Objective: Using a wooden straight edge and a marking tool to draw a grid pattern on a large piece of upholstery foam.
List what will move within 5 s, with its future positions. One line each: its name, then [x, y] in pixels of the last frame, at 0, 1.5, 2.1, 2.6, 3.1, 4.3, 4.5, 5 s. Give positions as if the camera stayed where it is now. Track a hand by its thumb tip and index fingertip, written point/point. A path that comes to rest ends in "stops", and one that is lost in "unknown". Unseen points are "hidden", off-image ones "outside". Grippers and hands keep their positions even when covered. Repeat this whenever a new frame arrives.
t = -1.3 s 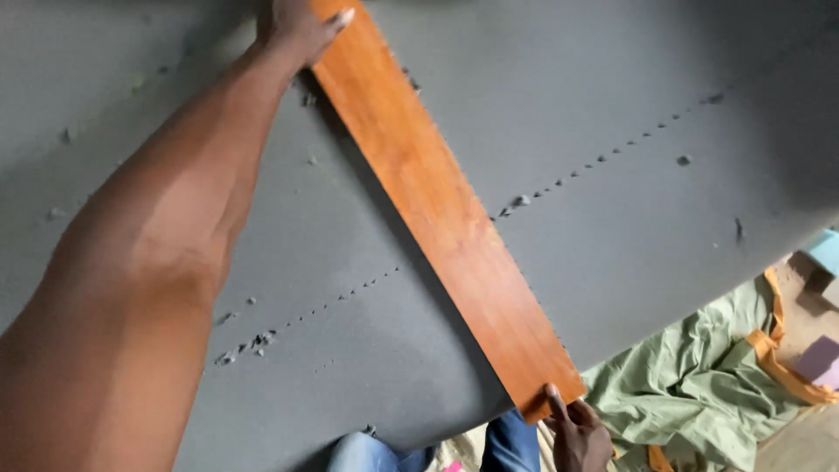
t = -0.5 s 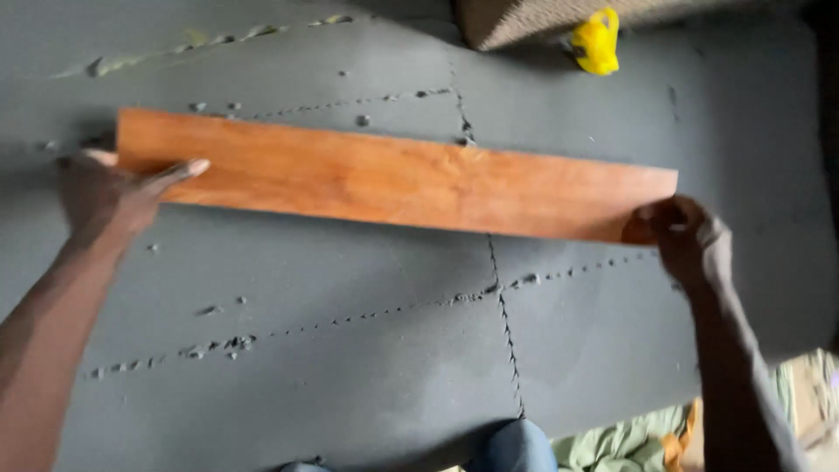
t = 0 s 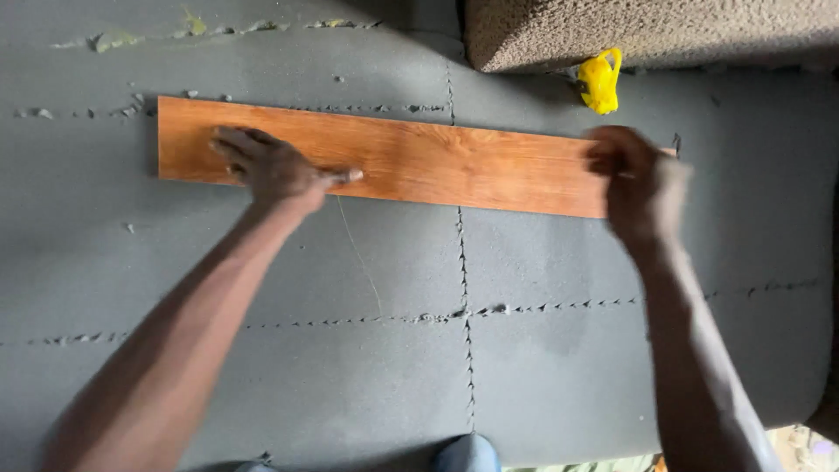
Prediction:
orange-brown wooden straight edge: [417, 163] [416, 158] [414, 163] [528, 417] [643, 363] [669, 312] [669, 309] [647, 291]
thin metal marking tool: hidden hidden [671, 156] outside hidden outside outside outside
left hand: [332, 173]/[235, 126] [349, 164]/[243, 120] [248, 146]/[161, 150] [430, 293]/[360, 250] [691, 236]/[673, 130] [654, 289]/[668, 192] [654, 292]/[671, 196] [642, 285]/[667, 186]
right hand: [602, 160]/[588, 142] [664, 153]/[658, 156] [695, 183]/[678, 176] outside unknown

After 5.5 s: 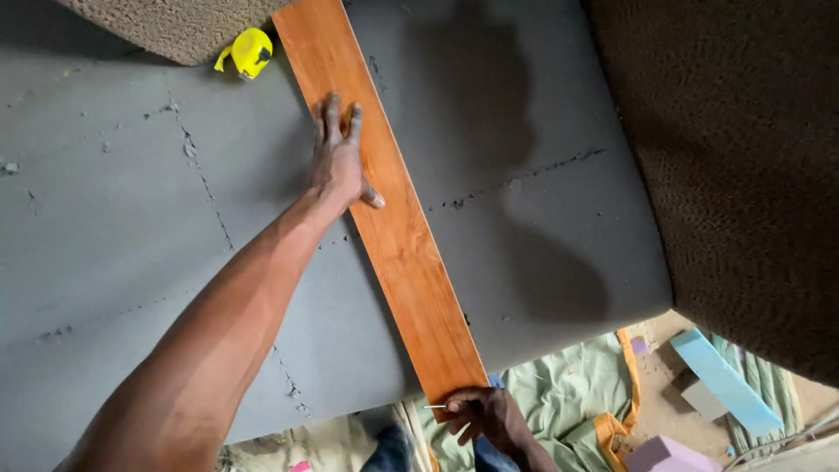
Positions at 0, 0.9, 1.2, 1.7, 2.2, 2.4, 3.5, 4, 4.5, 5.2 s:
thin metal marking tool: [437, 406] [419, 406] [420, 408] [426, 407] [431, 406] [430, 403] [465, 422] [499, 405] [501, 396] [378, 11]
left hand: [385, 203]/[351, 104] [396, 203]/[363, 107] [388, 209]/[385, 104] [386, 211]/[401, 117] [380, 214]/[383, 121] [380, 210]/[371, 101] [383, 211]/[373, 104] [382, 209]/[371, 103] [385, 214]/[373, 104] [383, 214]/[359, 106]
right hand: [451, 406]/[444, 412] [433, 407]/[428, 407] [434, 408]/[428, 413] [440, 406]/[435, 410] [446, 407]/[441, 408] [443, 406]/[439, 407] [478, 426]/[464, 434] [500, 414]/[487, 417] [524, 415]/[509, 414] [392, 36]/[386, 43]

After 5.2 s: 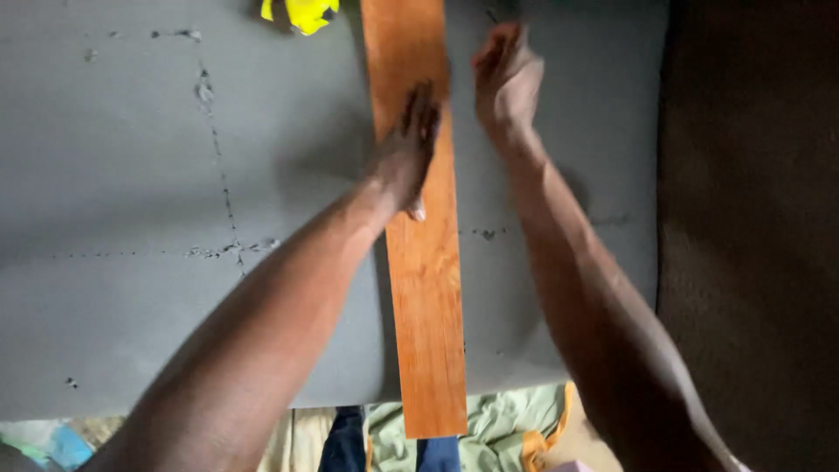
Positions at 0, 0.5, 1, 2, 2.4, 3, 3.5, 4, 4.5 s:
orange-brown wooden straight edge: [422, 210] [423, 187] [422, 188] [424, 229] [422, 232] [421, 227] stops
thin metal marking tool: [493, 18] hidden hidden hidden [478, 411] [504, 344] hidden hidden hidden
left hand: [417, 224]/[430, 107] [417, 217]/[436, 97] [424, 222]/[436, 102] [422, 199]/[427, 135] [427, 219]/[418, 145] [423, 225]/[437, 113] [419, 227]/[430, 131] [418, 209]/[401, 169] [423, 209]/[398, 173]
right hand: [498, 50]/[488, 55] outside unknown

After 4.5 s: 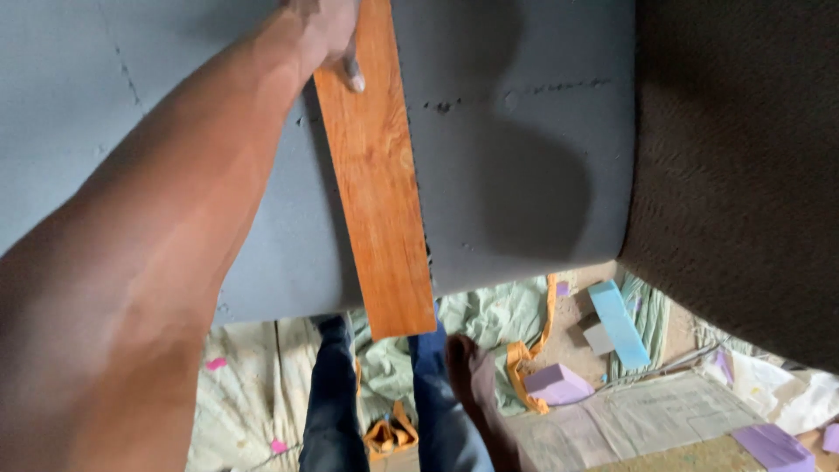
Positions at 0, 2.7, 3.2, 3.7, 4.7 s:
orange-brown wooden straight edge: [363, 111] outside outside outside outside
left hand: [358, 87]/[328, 50] outside/[64, 455] outside outside outside

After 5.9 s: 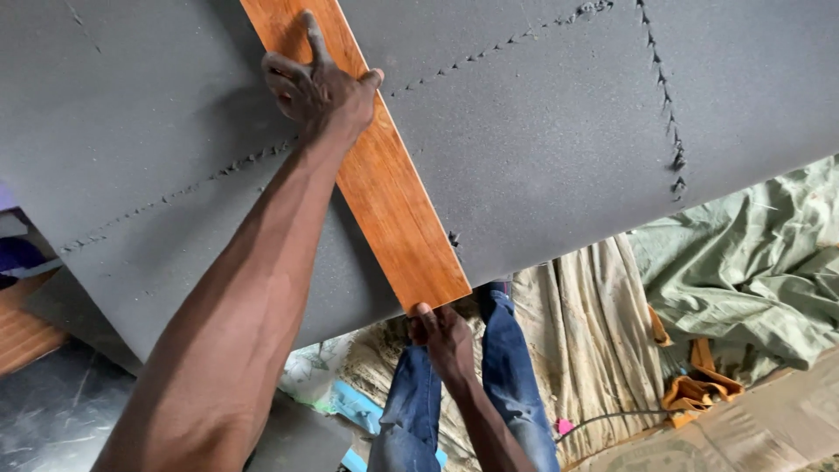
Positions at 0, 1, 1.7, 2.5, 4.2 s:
orange-brown wooden straight edge: [347, 118] [331, 92] [342, 94] [340, 79] outside
left hand: [380, 72]/[303, 16] [365, 95]/[292, 13] [365, 111]/[309, 33] [384, 122]/[302, 17] [326, 60]/outside
right hand: [422, 302]/[412, 319] [429, 293]/[419, 313] [430, 289]/[428, 314] [425, 288]/[425, 308] outside

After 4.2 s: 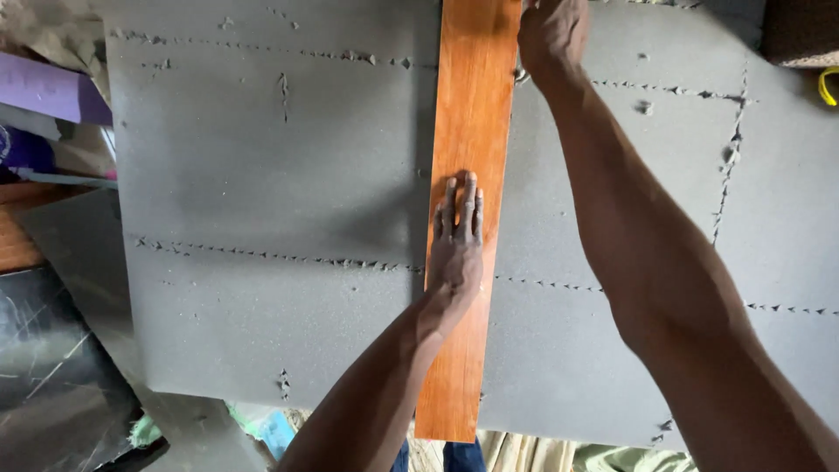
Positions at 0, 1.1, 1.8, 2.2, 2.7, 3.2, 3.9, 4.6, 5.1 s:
orange-brown wooden straight edge: [468, 190] [458, 266] [455, 256] [458, 255] [452, 269] [433, 307] [213, 310] [220, 266] [230, 261]
thin metal marking tool: hidden hidden hidden [502, 411] [465, 458] hidden hidden hidden hidden
left hand: [454, 239]/[477, 187] [479, 295]/[475, 197] [474, 291]/[474, 195] [476, 296]/[475, 198] [495, 250]/[439, 195] [465, 264]/[405, 216] [252, 301]/[188, 243] [266, 235]/[211, 183] [270, 236]/[220, 174]
right hand: [556, 18]/outside outside [531, 386]/[503, 392] [514, 428]/[497, 427] outside/[464, 458] outside outside [220, 447]/[203, 463] [240, 434]/[219, 458]

